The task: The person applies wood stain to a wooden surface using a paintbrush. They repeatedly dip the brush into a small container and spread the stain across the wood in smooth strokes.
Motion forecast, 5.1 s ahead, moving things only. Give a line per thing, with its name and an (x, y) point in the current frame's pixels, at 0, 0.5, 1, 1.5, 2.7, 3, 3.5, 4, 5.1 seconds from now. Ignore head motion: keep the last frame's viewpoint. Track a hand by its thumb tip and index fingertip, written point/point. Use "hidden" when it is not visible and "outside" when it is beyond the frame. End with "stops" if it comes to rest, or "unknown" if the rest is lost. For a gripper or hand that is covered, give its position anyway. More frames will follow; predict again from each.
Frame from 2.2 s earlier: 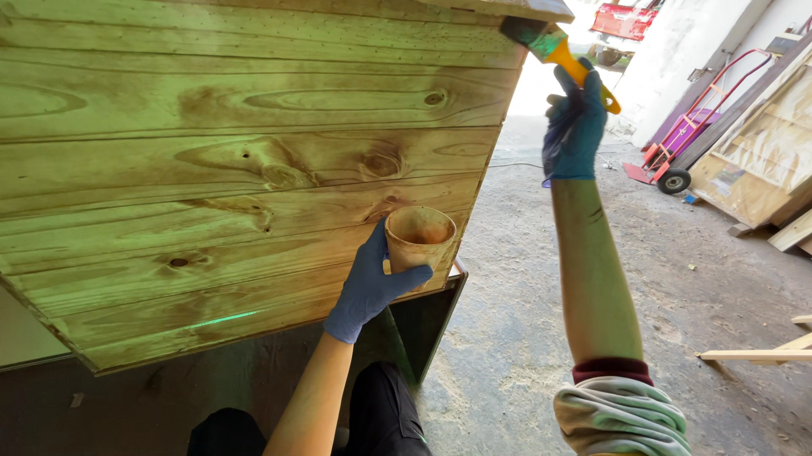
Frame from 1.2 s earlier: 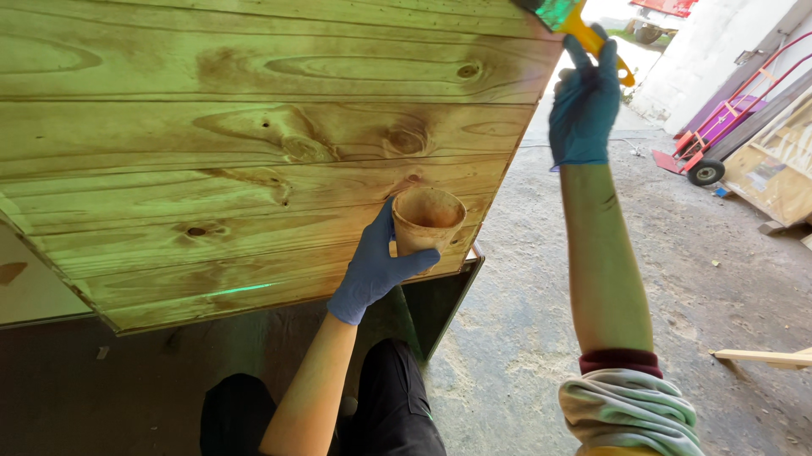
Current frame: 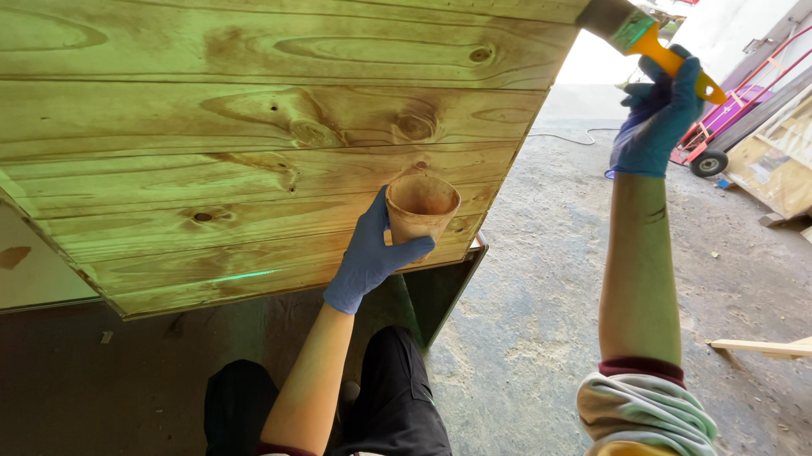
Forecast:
small stained paper cup: (420, 210) (424, 212) (413, 219) (380, 295) (364, 348) (362, 344) (355, 327) (362, 266) (375, 156)
yellow-handled paintbrush: (651, 47) (616, 14) (662, 49) (478, 259) (379, 341) (380, 336) (388, 331) (443, 268) (540, 79)
left hand: (431, 239)/(417, 192) (435, 242)/(418, 184) (424, 248)/(408, 195) (388, 328)/(376, 271) (376, 374)/(365, 318) (374, 371)/(363, 317) (370, 357)/(352, 305) (375, 293)/(359, 247) (389, 188)/(362, 133)
right hand: (696, 63)/(677, 49) (660, 39)/(640, 13) (703, 73)/(683, 52) (511, 245)/(496, 244) (383, 339)/(379, 338) (384, 337)/(379, 335) (393, 333)/(386, 330) (458, 278)/(463, 269) (540, 94)/(555, 106)

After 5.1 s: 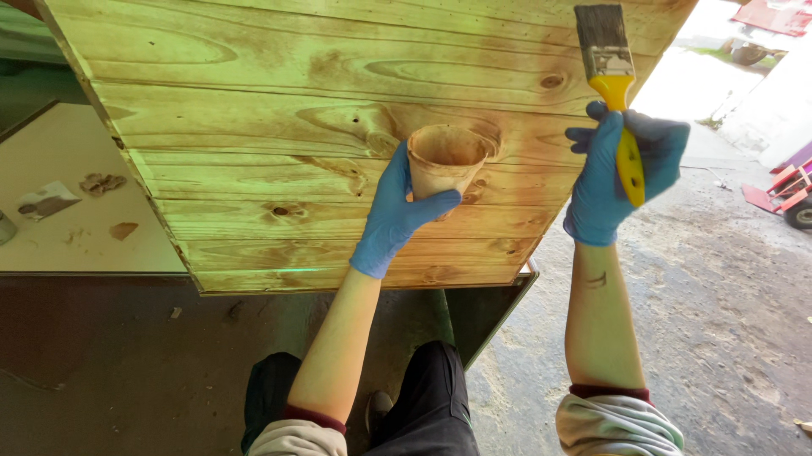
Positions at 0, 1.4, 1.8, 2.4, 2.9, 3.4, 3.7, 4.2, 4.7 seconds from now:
small stained paper cup: (444, 163) (439, 169) (445, 172) (438, 173) (445, 177) (437, 177) (442, 178) (440, 180) (431, 185)
yellow-handled paintbrush: (615, 99) (614, 69) (678, 80) (616, 69) (668, 75) (606, 71) (647, 69) (624, 79) (660, 74)
left hand: (455, 193)/(435, 142) (450, 202)/(431, 145) (454, 205)/(437, 148) (447, 204)/(430, 151) (452, 209)/(438, 154) (447, 209)/(430, 154) (451, 210)/(434, 155) (449, 212)/(434, 161) (440, 217)/(425, 167)
right hand: (615, 113)/(629, 125) (609, 85)/(620, 89) (677, 93)/(680, 111) (612, 85)/(624, 90) (665, 87)/(672, 103) (605, 86)/(616, 92) (644, 81)/(653, 91) (623, 95)/(634, 100) (657, 85)/(667, 96)

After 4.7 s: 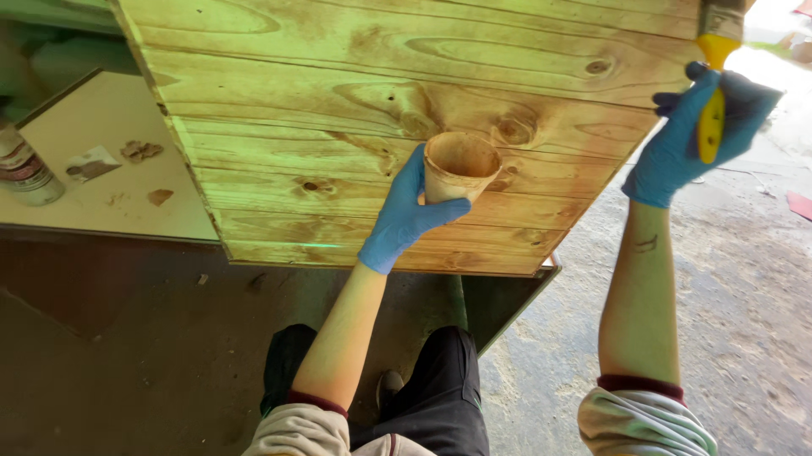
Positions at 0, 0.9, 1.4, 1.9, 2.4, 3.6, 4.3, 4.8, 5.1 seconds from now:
small stained paper cup: (459, 168) (419, 262) (404, 306) (407, 328) (408, 330) (457, 147) (457, 123) stops
yellow-handled paintbrush: (716, 61) (534, 263) (495, 312) (453, 322) (438, 324) (618, 144) (605, 47) (621, 51) (603, 37)
left hand: (466, 201)/(454, 150) (425, 295)/(415, 243) (416, 335)/(410, 284) (413, 358)/(412, 301) (418, 361)/(415, 301) (467, 184)/(450, 134) (473, 165)/(454, 101) (472, 173)/(454, 108) (468, 173)/(450, 107)
right hand: (711, 74)/(721, 85) (564, 274)/(566, 274) (519, 302)/(525, 311) (456, 307)/(455, 313) (435, 315)/(435, 318) (640, 167)/(658, 182) (600, 62)/(605, 76) (611, 67)/(622, 83) (599, 51)/(607, 65)

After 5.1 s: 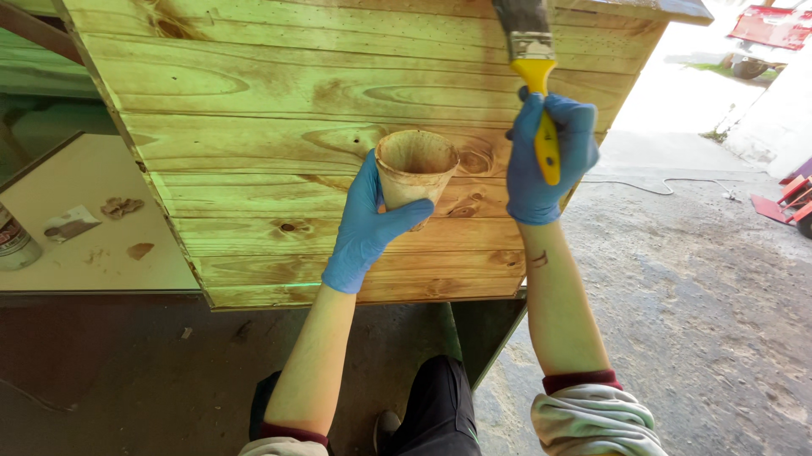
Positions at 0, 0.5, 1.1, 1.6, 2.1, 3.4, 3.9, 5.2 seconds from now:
small stained paper cup: (416, 168) (437, 172) (441, 170) (453, 176) (448, 175) (412, 183) (380, 186) (313, 259)
yellow-handled paintbrush: (537, 82) (650, 94) (619, 87) (723, 100) (610, 95) (593, 92) (534, 83) (384, 184)
left hand: (434, 208)/(412, 150) (449, 206)/(432, 154) (454, 206)/(437, 151) (466, 210)/(448, 156) (461, 211)/(444, 157) (426, 218)/(410, 163) (394, 220)/(371, 165) (327, 284)/(308, 241)
right hand: (536, 94)/(544, 105) (653, 105)/(657, 128) (624, 98)/(628, 113) (729, 107)/(724, 122) (613, 107)/(617, 121) (593, 103)/(600, 113) (535, 94)/(540, 115) (408, 191)/(416, 196)

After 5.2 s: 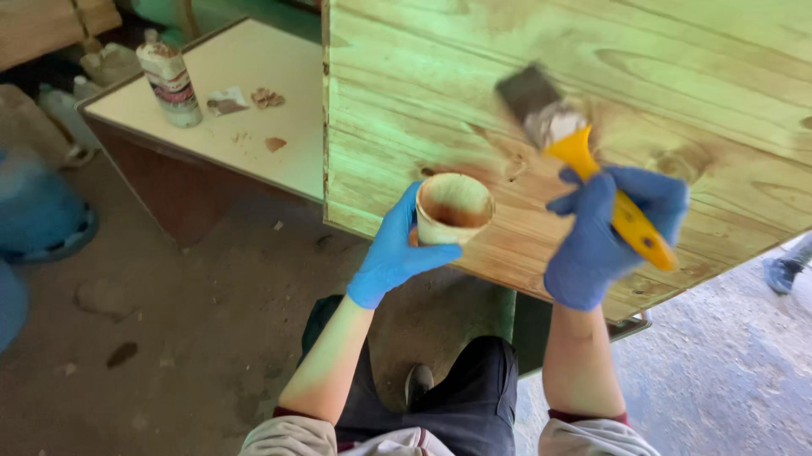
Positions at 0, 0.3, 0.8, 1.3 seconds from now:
small stained paper cup: (452, 212) (418, 279) (392, 298) (361, 288)
yellow-handled paintbrush: (581, 162) (520, 285) (423, 286) (406, 282)
left hand: (459, 242)/(452, 191) (436, 307)/(437, 254) (402, 317)/(389, 264) (375, 311)/(353, 259)
right hand: (606, 179)/(619, 188) (548, 262)/(549, 276) (419, 278)/(426, 281) (405, 282)/(409, 275)

